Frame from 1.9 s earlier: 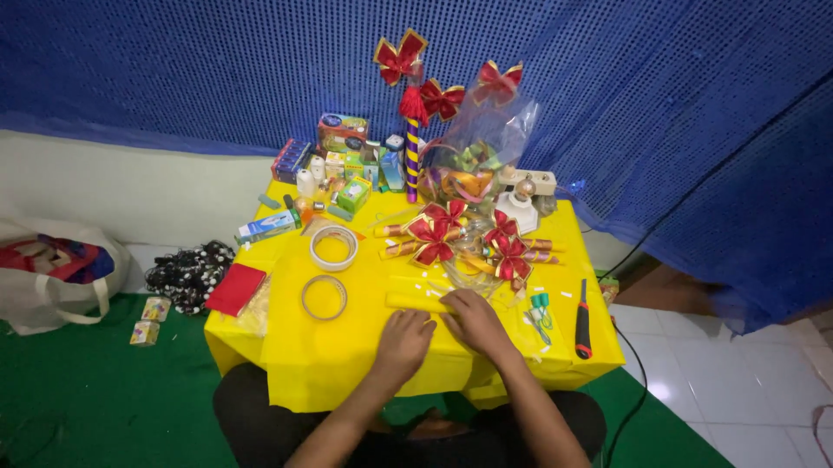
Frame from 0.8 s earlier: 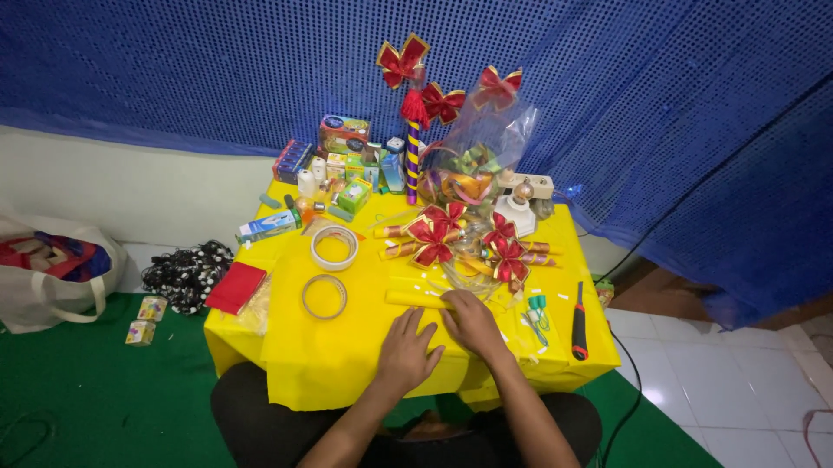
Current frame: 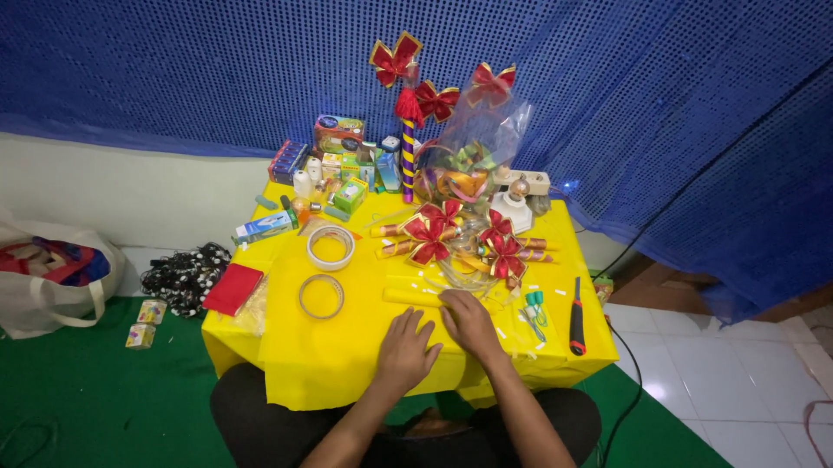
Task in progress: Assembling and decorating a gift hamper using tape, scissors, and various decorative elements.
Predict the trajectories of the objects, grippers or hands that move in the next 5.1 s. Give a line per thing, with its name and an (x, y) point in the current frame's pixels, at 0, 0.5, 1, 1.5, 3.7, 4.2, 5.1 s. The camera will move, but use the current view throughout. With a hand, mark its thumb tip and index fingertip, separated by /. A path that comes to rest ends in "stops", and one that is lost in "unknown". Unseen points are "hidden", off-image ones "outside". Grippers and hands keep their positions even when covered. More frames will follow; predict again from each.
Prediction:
left hand: (439, 346)/(430, 323) (435, 349)/(427, 324) (430, 356)/(428, 324) (430, 357)/(428, 324) (406, 305)/(407, 291) stops

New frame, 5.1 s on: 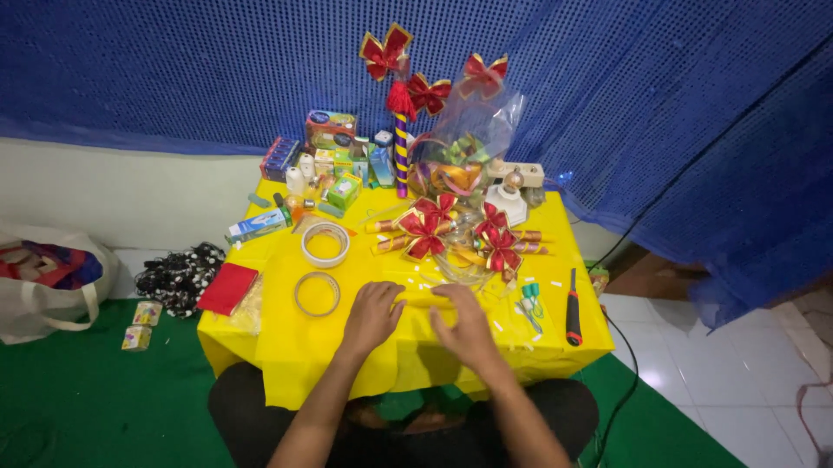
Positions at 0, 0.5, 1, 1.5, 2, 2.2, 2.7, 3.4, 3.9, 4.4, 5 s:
white double-sided tape roll: (324, 244) (324, 244) (324, 244) (324, 244) (324, 244) (324, 244) (324, 244) (324, 244) (324, 244) (360, 262) (431, 334)
left hand: (402, 304)/(403, 289) (398, 300)/(398, 287) (392, 302)/(396, 286) (387, 303)/(392, 286) (393, 297)/(393, 286) (394, 297)/(394, 286) (395, 296)/(393, 286) (376, 291)/(382, 282) (321, 281)/(320, 265) (345, 294)/(349, 280) (413, 366)/(416, 337)
right hand: (435, 313)/(436, 290) (426, 317)/(426, 298) (430, 313)/(429, 297) (443, 313)/(441, 301) (441, 315)/(436, 311) (438, 314)/(433, 310) (442, 310)/(440, 299) (419, 302)/(418, 287) (421, 303)/(424, 286) (421, 302)/(425, 282) (459, 331)/(446, 311)

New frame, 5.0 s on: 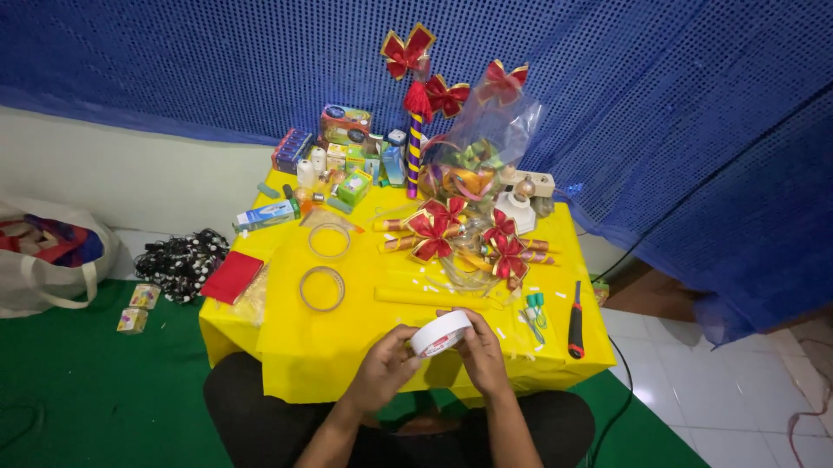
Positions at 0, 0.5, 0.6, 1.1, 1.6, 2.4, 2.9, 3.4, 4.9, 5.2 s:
white double-sided tape roll: (440, 333) (443, 341) (444, 338) (446, 338) (443, 338) (443, 336) (447, 344) (451, 344) (397, 303) (393, 302)
left hand: (420, 364)/(425, 334) (430, 369)/(431, 333) (430, 366)/(424, 333) (428, 360)/(420, 349) (424, 357)/(419, 350) (413, 348)/(409, 343) (420, 356)/(428, 339) (432, 361)/(438, 350) (387, 325)/(402, 332) (385, 325)/(402, 325)
right hand: (467, 332)/(455, 311) (452, 356)/(456, 332) (451, 355)/(459, 335) (450, 355)/(458, 336) (448, 357)/(458, 337) (443, 357)/(455, 338) (449, 364)/(456, 339) (458, 356)/(457, 325) (566, 331)/(587, 328) (569, 330)/(587, 324)

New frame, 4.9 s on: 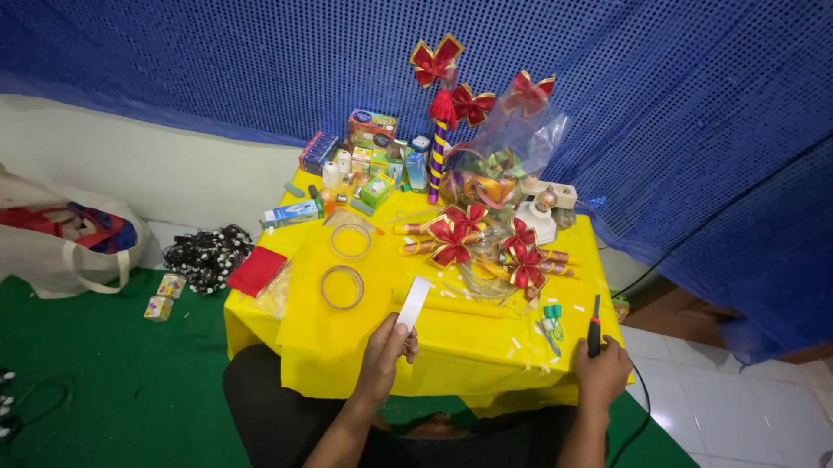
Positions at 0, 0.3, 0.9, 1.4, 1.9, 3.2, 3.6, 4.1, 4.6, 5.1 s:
black and red utility knife: (595, 333) (594, 330) (579, 339) (487, 363) (472, 365) (461, 359) (461, 358) (454, 356) stops
left hand: (402, 327)/(416, 335) (400, 328)/(417, 328) (409, 336)/(417, 317) (408, 344)/(417, 329) (412, 348)/(422, 333) (412, 350)/(422, 337) (414, 350)/(422, 338) (416, 352)/(426, 339) (412, 348)/(423, 338) (410, 348)/(422, 338)
right hand: (583, 344)/(604, 342) (585, 343)/(604, 338) (573, 355)/(585, 329) (500, 386)/(499, 363) (488, 386)/(484, 365) (477, 379)/(471, 359) (478, 375)/(472, 357) (471, 374)/(465, 357) stops

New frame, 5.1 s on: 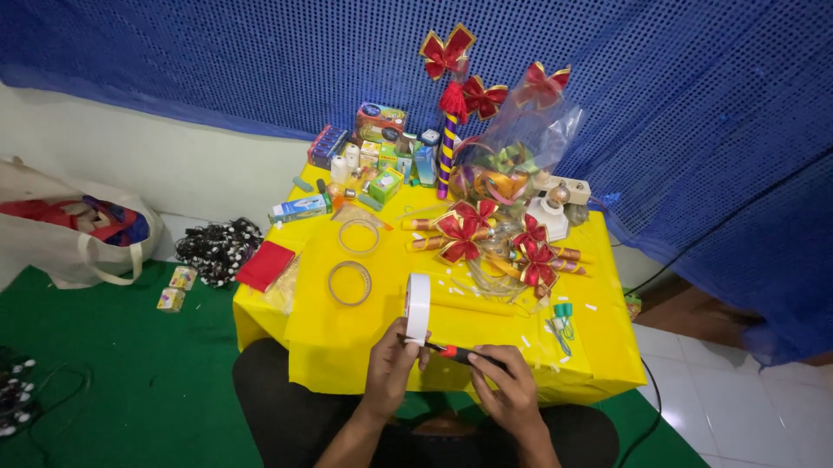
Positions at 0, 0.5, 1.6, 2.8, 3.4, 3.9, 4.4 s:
white double-sided tape roll: (418, 307) (417, 308) (383, 288) (353, 238) stops
black and red utility knife: (461, 355) (461, 356) (535, 333) (601, 328) (603, 337) stops
small piece of white tape: hidden hidden hidden hidden (453, 357) (451, 360) (466, 319)
left hand: (416, 345)/(428, 335) (415, 345)/(428, 338) (382, 319)/(395, 305) (408, 292)/(407, 279) (450, 358)/(449, 343) (446, 362)/(444, 348) (439, 330)/(445, 321)
right hand: (472, 370)/(471, 354) (473, 365)/(473, 357) (526, 346)/(542, 327) (593, 340)/(611, 332) (461, 372)/(460, 361) (458, 370)/(458, 366) (474, 328)/(471, 320)

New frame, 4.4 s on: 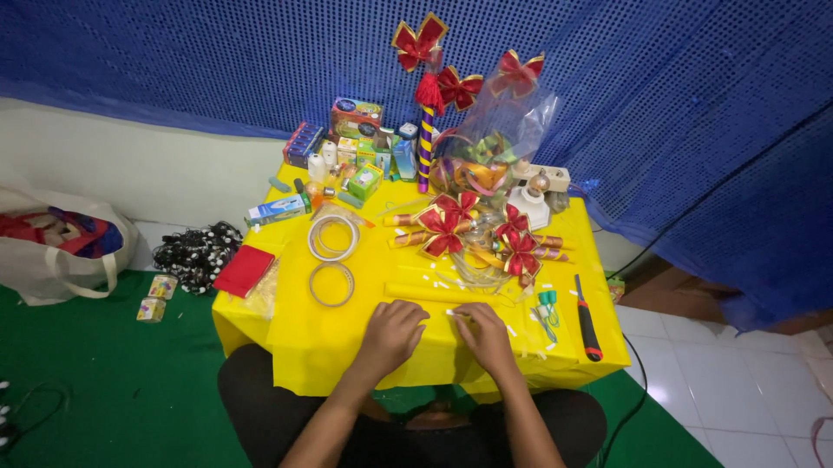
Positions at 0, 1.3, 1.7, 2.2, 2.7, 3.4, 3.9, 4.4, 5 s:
left hand: (424, 324)/(429, 315) (419, 323)/(438, 307) (422, 323)/(440, 308) (427, 328)/(439, 309) (428, 330)/(440, 310) (443, 338)/(445, 312) (443, 337)/(441, 309) (446, 336)/(446, 312) (440, 331)/(436, 309)

